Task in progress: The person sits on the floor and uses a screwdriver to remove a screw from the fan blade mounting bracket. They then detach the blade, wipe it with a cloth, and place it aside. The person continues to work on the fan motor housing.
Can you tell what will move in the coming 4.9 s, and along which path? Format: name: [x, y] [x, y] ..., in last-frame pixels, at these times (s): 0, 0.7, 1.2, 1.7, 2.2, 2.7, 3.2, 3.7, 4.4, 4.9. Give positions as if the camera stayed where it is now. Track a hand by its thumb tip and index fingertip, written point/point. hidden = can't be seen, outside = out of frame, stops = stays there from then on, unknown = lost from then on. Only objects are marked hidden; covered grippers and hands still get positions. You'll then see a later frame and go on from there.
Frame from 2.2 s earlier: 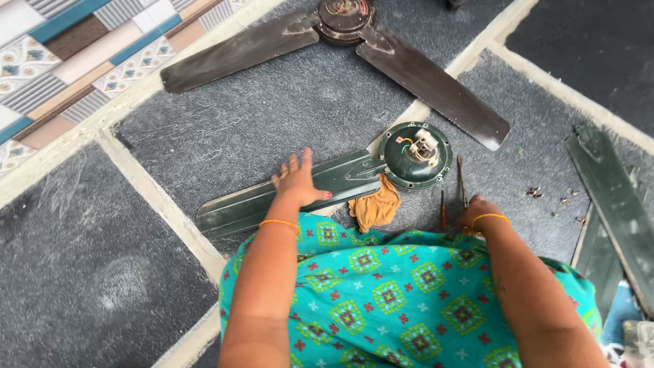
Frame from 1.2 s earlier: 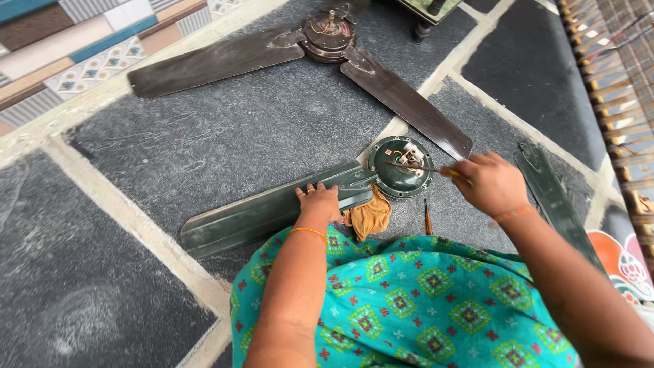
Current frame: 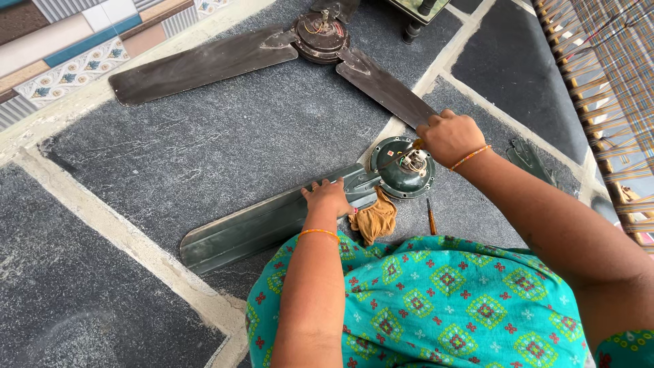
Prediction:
right hand: [421, 145]/[426, 134] [421, 145]/[426, 137] [424, 136]/[419, 128] [413, 133]/[415, 120] [413, 145]/[416, 125] [409, 142]/[414, 128] [407, 146]/[406, 129] [409, 139]/[404, 128] [410, 146]/[404, 124] [405, 152]/[405, 131]

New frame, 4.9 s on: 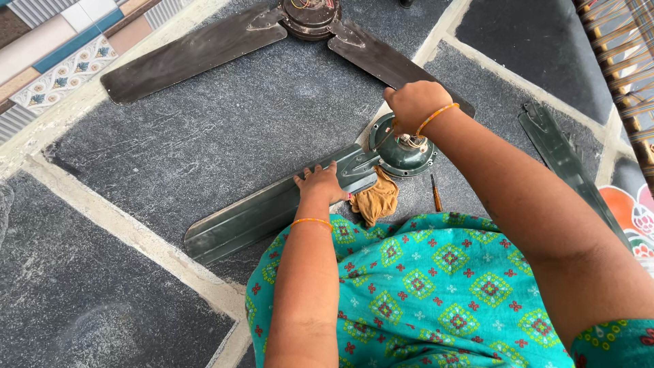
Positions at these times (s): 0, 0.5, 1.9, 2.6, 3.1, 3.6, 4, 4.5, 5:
long screwdriver with amber handle: [390, 131] [392, 129] [386, 135] [401, 139] [399, 137] [397, 135] [396, 133] [395, 127] [385, 132]
green fan motor with one attached blade: [402, 147] [401, 147] [400, 152] [630, 108] [630, 108] [630, 108] [402, 149] stops
left hand: [350, 199]/[333, 161] [348, 198]/[332, 161] [351, 198]/[335, 156] outside outside [567, 143]/[548, 5] [341, 192]/[319, 144] [331, 202]/[320, 153] [321, 197]/[318, 154]
right hand: [398, 128]/[398, 105] [405, 114]/[407, 112] [396, 124]/[394, 115] [411, 120]/[410, 117] [392, 130]/[391, 124] [395, 116]/[393, 114] [403, 113]/[402, 109] [408, 120]/[409, 115] [394, 113]/[396, 115]

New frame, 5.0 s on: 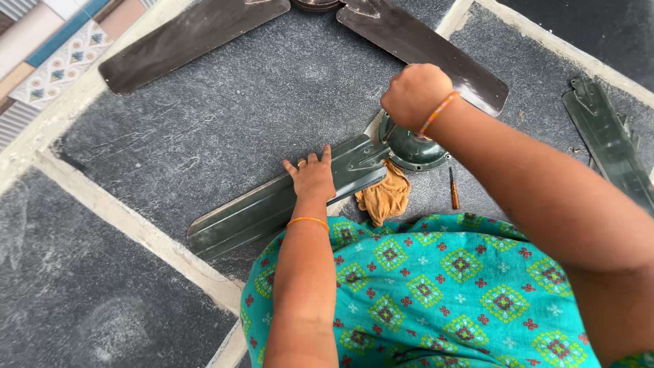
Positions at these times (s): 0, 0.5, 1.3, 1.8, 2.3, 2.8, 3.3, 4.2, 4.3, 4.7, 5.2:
left hand: [327, 192]/[325, 146] [334, 205]/[322, 148] [327, 202]/[319, 148] [327, 201]/[321, 148] [328, 199]/[322, 150] [332, 202]/[329, 149] [323, 192]/[328, 151] [327, 200]/[325, 147] stops
right hand: [402, 107]/[406, 108] [404, 108]/[407, 103] [382, 102]/[385, 98] [387, 114]/[389, 103] [390, 104]/[396, 107] [403, 117]/[406, 114] [391, 92]/[395, 93] [414, 119]/[408, 116] [409, 123]/[400, 117] [407, 106]/[410, 109] [407, 106]/[410, 108]

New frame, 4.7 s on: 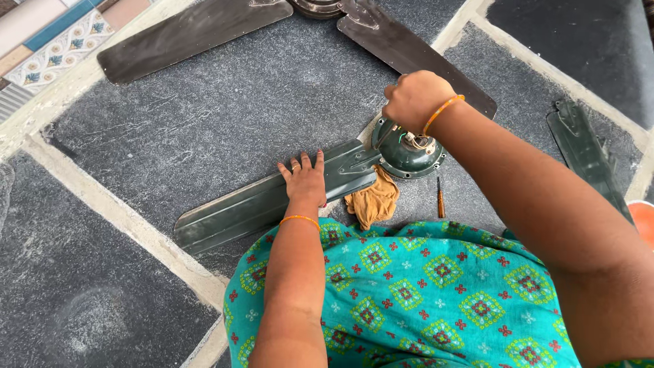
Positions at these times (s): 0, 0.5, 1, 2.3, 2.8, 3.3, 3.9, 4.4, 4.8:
long screwdriver with amber handle: [389, 132] [389, 132] [395, 134] [383, 136] [392, 140] [401, 134] [396, 130] [406, 133] [395, 135]
right hand: [403, 114]/[404, 117] [402, 115]/[404, 117] [416, 119]/[418, 118] [395, 125]/[405, 123] [405, 129]/[409, 123] [421, 121]/[427, 116] [411, 119]/[420, 114] [424, 127]/[436, 131] [413, 128]/[418, 115]

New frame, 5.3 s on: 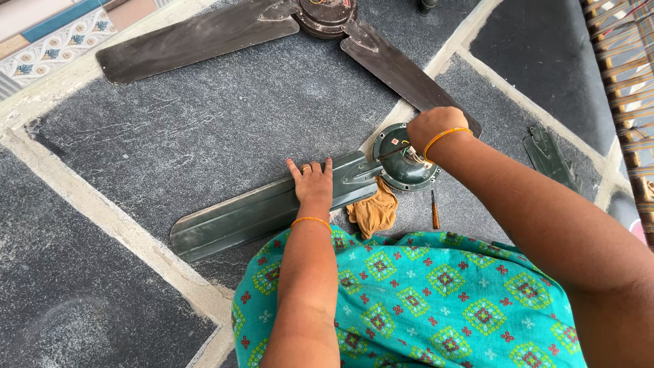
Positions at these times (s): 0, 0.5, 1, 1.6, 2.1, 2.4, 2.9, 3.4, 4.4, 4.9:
long screwdriver with amber handle: [401, 148] [406, 149] [403, 147] [406, 148] [400, 143] [393, 145] [390, 145] [389, 146] [467, 172] [484, 168]
left hand: [321, 196]/[327, 160] [321, 190]/[328, 159] [321, 191]/[329, 158] [319, 193]/[328, 159] [320, 199]/[327, 158] [320, 204]/[326, 158] [319, 202]/[326, 158] [317, 196]/[325, 159] [319, 219]/[335, 159] [311, 165]/[325, 129]
right hand: [425, 142]/[430, 141] [426, 138]/[436, 138] [426, 140]/[435, 141] [430, 138]/[436, 139] [414, 133]/[418, 124] [409, 133]/[408, 128] [397, 129]/[399, 128] [400, 125]/[404, 129] [479, 182]/[495, 178] [496, 182]/[501, 192]

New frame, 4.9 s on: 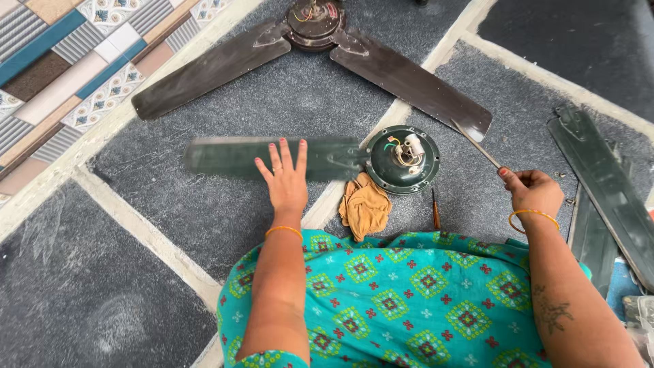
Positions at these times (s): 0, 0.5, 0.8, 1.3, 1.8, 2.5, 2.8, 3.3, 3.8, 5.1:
long screwdriver with amber handle: [487, 155] [472, 158] [464, 165] [467, 165] [463, 164] [463, 168] [462, 168] [460, 164] [458, 166] [461, 174]
left hand: [298, 175]/[301, 141] [328, 186]/[323, 150] [347, 203]/[350, 169] [417, 180]/[409, 139] [412, 173]/[404, 135] [406, 163]/[404, 140] [407, 160]/[403, 137] [408, 155]/[403, 134] [410, 158]/[403, 137] [413, 160]/[427, 139]
right hand: [501, 171]/[513, 181] [484, 170]/[497, 175] [475, 174]/[490, 171] [478, 176]/[487, 175] [475, 176]/[484, 175] [474, 179]/[482, 180] [473, 180]/[481, 181] [473, 179]/[479, 178] [472, 180]/[475, 176] [476, 190]/[477, 188]

